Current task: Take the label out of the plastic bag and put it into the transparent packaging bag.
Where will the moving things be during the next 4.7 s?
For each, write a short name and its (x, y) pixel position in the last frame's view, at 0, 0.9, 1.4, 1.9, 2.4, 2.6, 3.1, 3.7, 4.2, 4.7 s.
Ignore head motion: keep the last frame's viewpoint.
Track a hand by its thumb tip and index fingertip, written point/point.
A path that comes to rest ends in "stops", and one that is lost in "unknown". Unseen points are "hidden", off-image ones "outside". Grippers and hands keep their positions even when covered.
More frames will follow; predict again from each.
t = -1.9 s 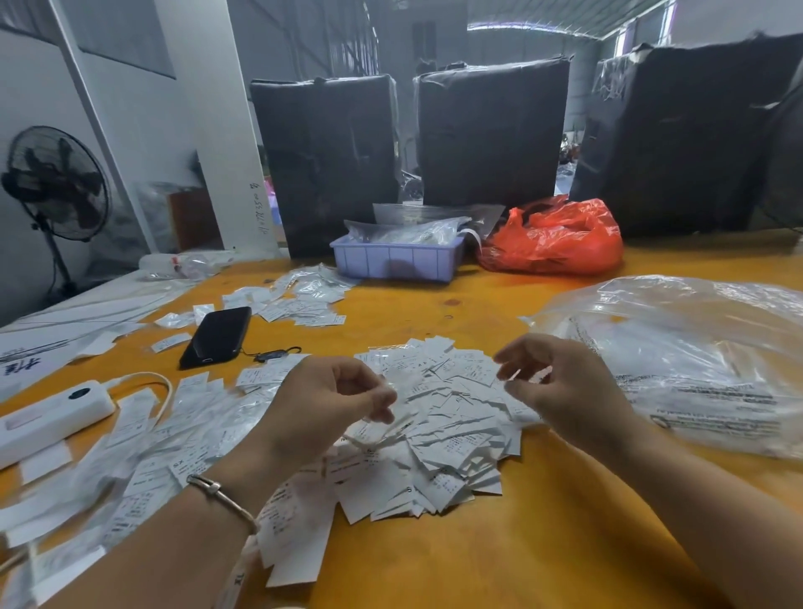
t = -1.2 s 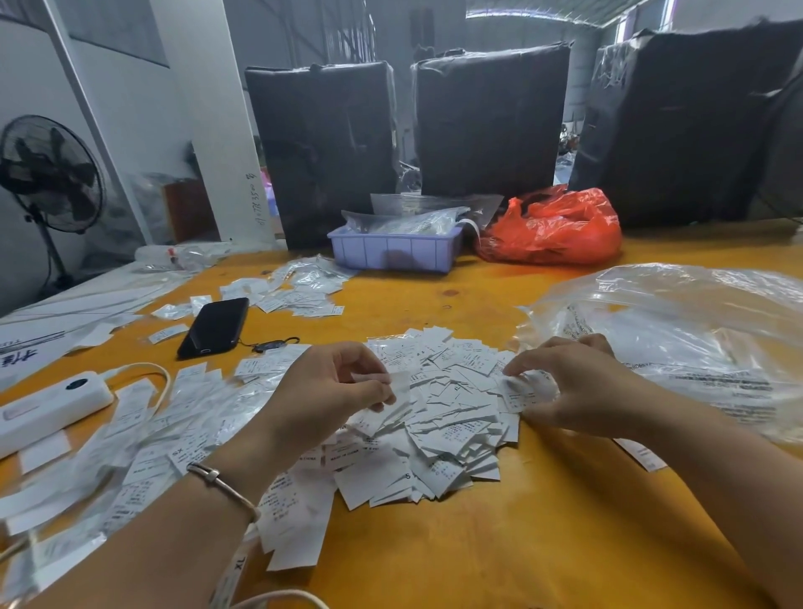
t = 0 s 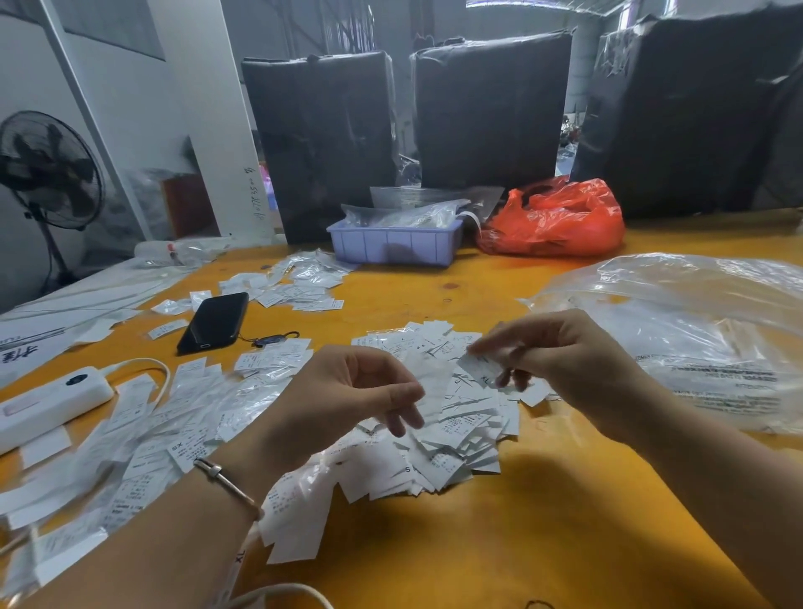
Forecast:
white printed label: (482, 367) (462, 352) (451, 384) (431, 404) (413, 425) (398, 419) hidden hidden hidden hidden
small transparent packaging bag: (425, 382) (430, 389) (428, 408) (428, 409) (412, 423) (398, 418) (310, 409) (315, 421) hidden hidden
left hand: (422, 393)/(421, 400) (430, 403)/(429, 403) (433, 409)/(430, 411) (431, 406)/(428, 408) (431, 403)/(431, 404) (420, 391)/(425, 388) (290, 379)/(293, 394) (313, 368)/(332, 368) (434, 391)/(439, 357) (436, 393)/(428, 395)
right hand: (498, 357)/(470, 343) (464, 350)/(459, 329) (453, 381)/(440, 373) (444, 385)/(446, 375) (443, 398)/(430, 398) (491, 350)/(475, 348) (620, 346)/(624, 331) (627, 313)/(613, 318) (457, 386)/(442, 389) (453, 385)/(437, 388)

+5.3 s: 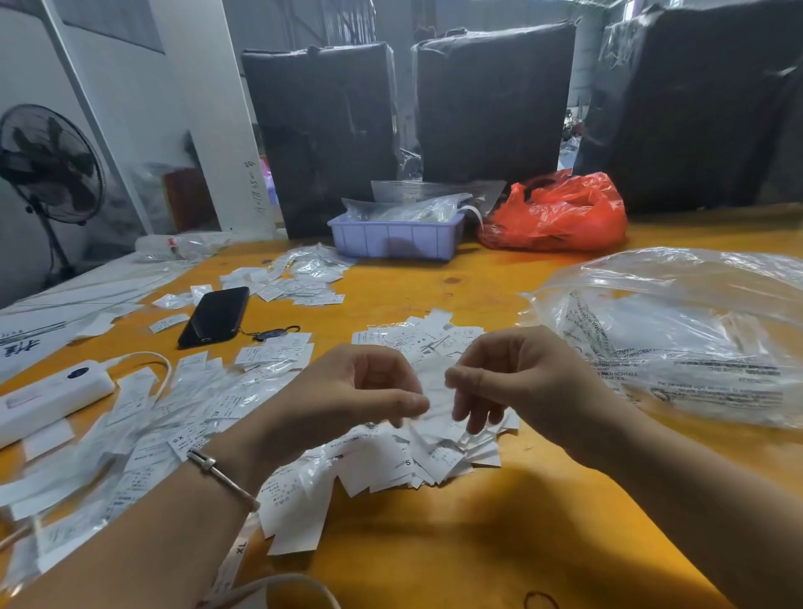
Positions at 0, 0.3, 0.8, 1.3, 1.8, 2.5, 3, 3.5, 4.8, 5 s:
white printed label: hidden hidden (520, 377) (532, 337) (472, 346) (465, 330) (489, 314) (474, 363) (458, 384) (453, 398)
small transparent packaging bag: (435, 390) (419, 380) (394, 350) (401, 354) (417, 366) (428, 374) (428, 381) (437, 382) (436, 416) (439, 421)
left hand: (436, 409)/(425, 403) (414, 383)/(412, 384) (407, 371)/(386, 370) (396, 372)/(405, 372) (419, 378)/(415, 379) (426, 387)/(428, 374) (423, 381)/(433, 366) (437, 401)/(428, 394) (441, 411)/(439, 403) (444, 419)/(448, 409)
right hand: (446, 372)/(455, 389) (475, 328)/(484, 340) (534, 392)/(515, 372) (524, 324)/(524, 324) (478, 362)/(473, 344) (473, 338)/(463, 333) (482, 330)/(474, 254) (447, 372)/(447, 374) (458, 365)/(445, 366) (452, 385)/(433, 374)

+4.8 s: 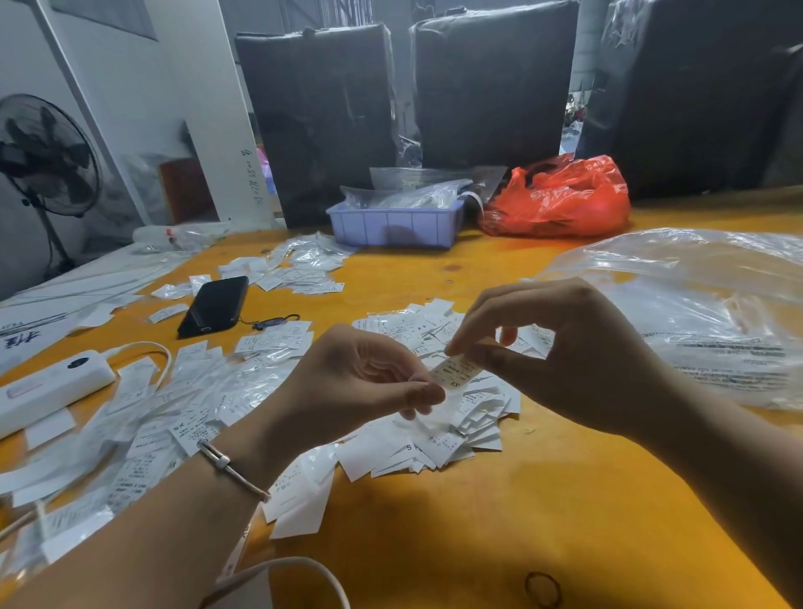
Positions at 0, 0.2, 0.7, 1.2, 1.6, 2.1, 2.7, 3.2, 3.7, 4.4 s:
white printed label: (458, 368) (453, 382) (425, 401) (400, 402) hidden hidden hidden hidden hidden hidden
small transparent packaging bag: (437, 401) (439, 406) (423, 402) (400, 402) (315, 390) (317, 404) hidden hidden hidden hidden
white printed label marked S: hidden hidden hidden hidden hidden hidden (385, 389) (388, 382) (426, 348) (436, 334)
small transparent packaging bag: hidden hidden hidden hidden hidden hidden (561, 326) (539, 364) (490, 389) (476, 364)
left hand: (441, 395)/(440, 388) (445, 403)/(448, 394) (433, 384)/(438, 379) (412, 378)/(428, 371) (320, 340)/(339, 357) (315, 355)/(338, 359) (397, 403)/(383, 382) (377, 386)/(374, 390) (402, 340)/(410, 333) (415, 341)/(433, 308)
right hand: (459, 349)/(445, 350) (453, 369)/(432, 359) (443, 373)/(428, 362) (482, 335)/(481, 339) (617, 310)/(604, 296) (630, 325)/(625, 324) (564, 290)/(558, 293) (507, 357)/(497, 348) (461, 369)/(453, 385) (461, 334)/(447, 347)

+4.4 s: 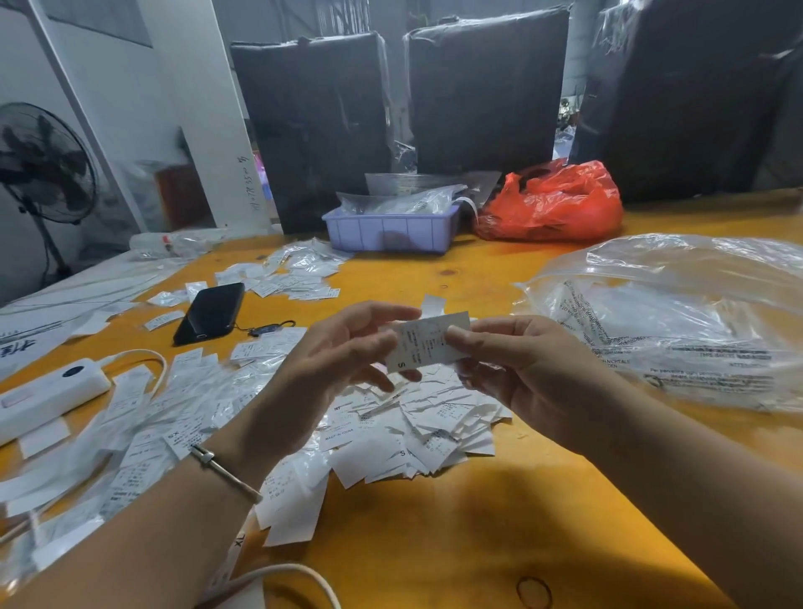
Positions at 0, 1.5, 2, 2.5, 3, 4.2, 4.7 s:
white printed label marked S: (428, 340) (432, 349) (412, 402) (419, 397) (406, 405) (437, 347) (488, 284)
small transparent packaging bag: (467, 369) (434, 358) (420, 392) (421, 398) (415, 386) (428, 386) (415, 355)
left hand: (406, 348)/(425, 314) (418, 380)/(410, 343) (424, 386)/(418, 375) (420, 375)/(418, 380) (417, 357)/(409, 366) (427, 381)/(425, 385) (406, 360)/(409, 355)
right hand: (452, 340)/(438, 353) (439, 334)/(432, 359) (425, 379)/(426, 395) (420, 370)/(439, 400) (425, 396)/(426, 404) (419, 372)/(436, 379) (510, 272)/(508, 300)

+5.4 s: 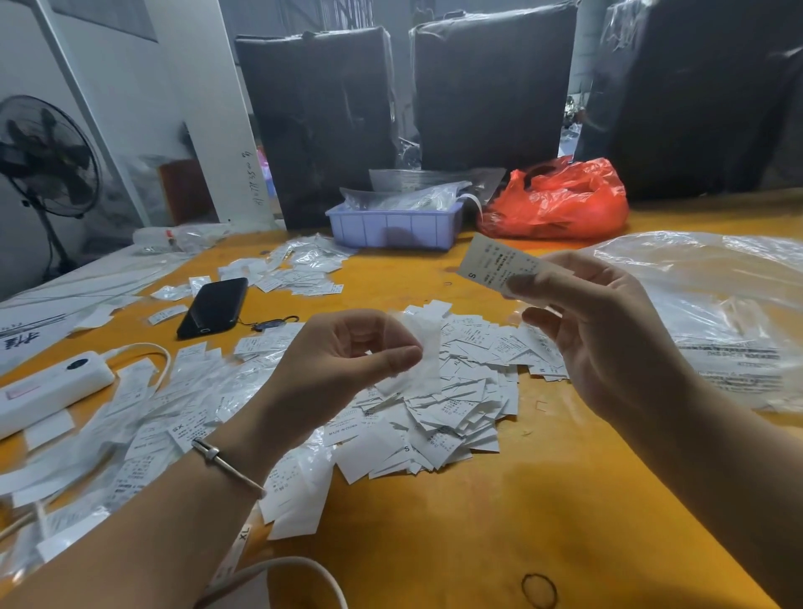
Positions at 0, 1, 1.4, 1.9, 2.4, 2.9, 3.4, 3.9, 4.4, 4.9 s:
white printed label marked S: (501, 267) (490, 287) (459, 328) (477, 354) (477, 377) (481, 376) (457, 350) (487, 294) (466, 315) (467, 353)
small transparent packaging bag: (422, 354) (422, 355) (418, 358) (419, 368) (424, 390) (425, 400) (430, 390) (434, 386) (437, 392) (436, 399)
left hand: (420, 360)/(420, 356) (431, 371)/(419, 361) (432, 376)/(421, 362) (439, 388)/(430, 382) (445, 407)/(435, 403) (444, 420)/(442, 411) (440, 382)/(425, 372) (427, 376)/(429, 370) (434, 387)/(436, 378) (436, 392)/(443, 384)
right hand: (501, 285)/(525, 289) (473, 298)/(484, 219) (443, 330)/(447, 326) (471, 354)/(464, 360) (465, 360)/(472, 382) (470, 364)/(473, 385) (426, 379)/(435, 378) (483, 316)/(480, 258) (469, 316)/(462, 311) (467, 347)/(457, 340)

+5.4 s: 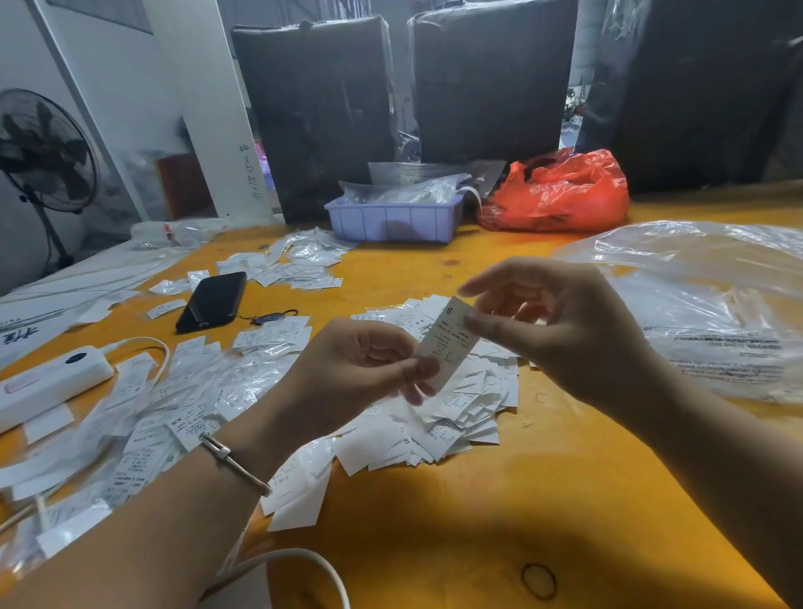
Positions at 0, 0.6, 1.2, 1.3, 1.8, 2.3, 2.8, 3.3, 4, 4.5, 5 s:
white printed label marked S: (448, 343) (409, 398) (324, 375) hidden hidden hidden hidden hidden hidden hidden hidden
small transparent packaging bag: (429, 379) (408, 401) (322, 383) (315, 389) (318, 397) hidden hidden hidden hidden hidden hidden
small transparent packaging bag: hidden hidden hidden hidden hidden hidden hidden (499, 336) (392, 330) (395, 333) (400, 341)
left hand: (433, 366)/(441, 368) (430, 366)/(436, 367) (335, 324)/(348, 328) (305, 332)/(328, 343) (304, 342)/(323, 344) (366, 340)/(370, 344) (375, 345)/(380, 350) (403, 344)/(399, 332) (393, 334)/(381, 341) (388, 346)/(382, 335) (391, 344)/(394, 347)
right hand: (464, 320)/(460, 299) (441, 361)/(433, 359) (610, 311)/(603, 296) (624, 316)/(621, 302) (642, 321)/(641, 316) (651, 297)/(640, 283) (628, 294)/(619, 304) (509, 323)/(509, 310) (460, 398)/(451, 372) (446, 395)/(441, 396) (440, 404)/(433, 403)

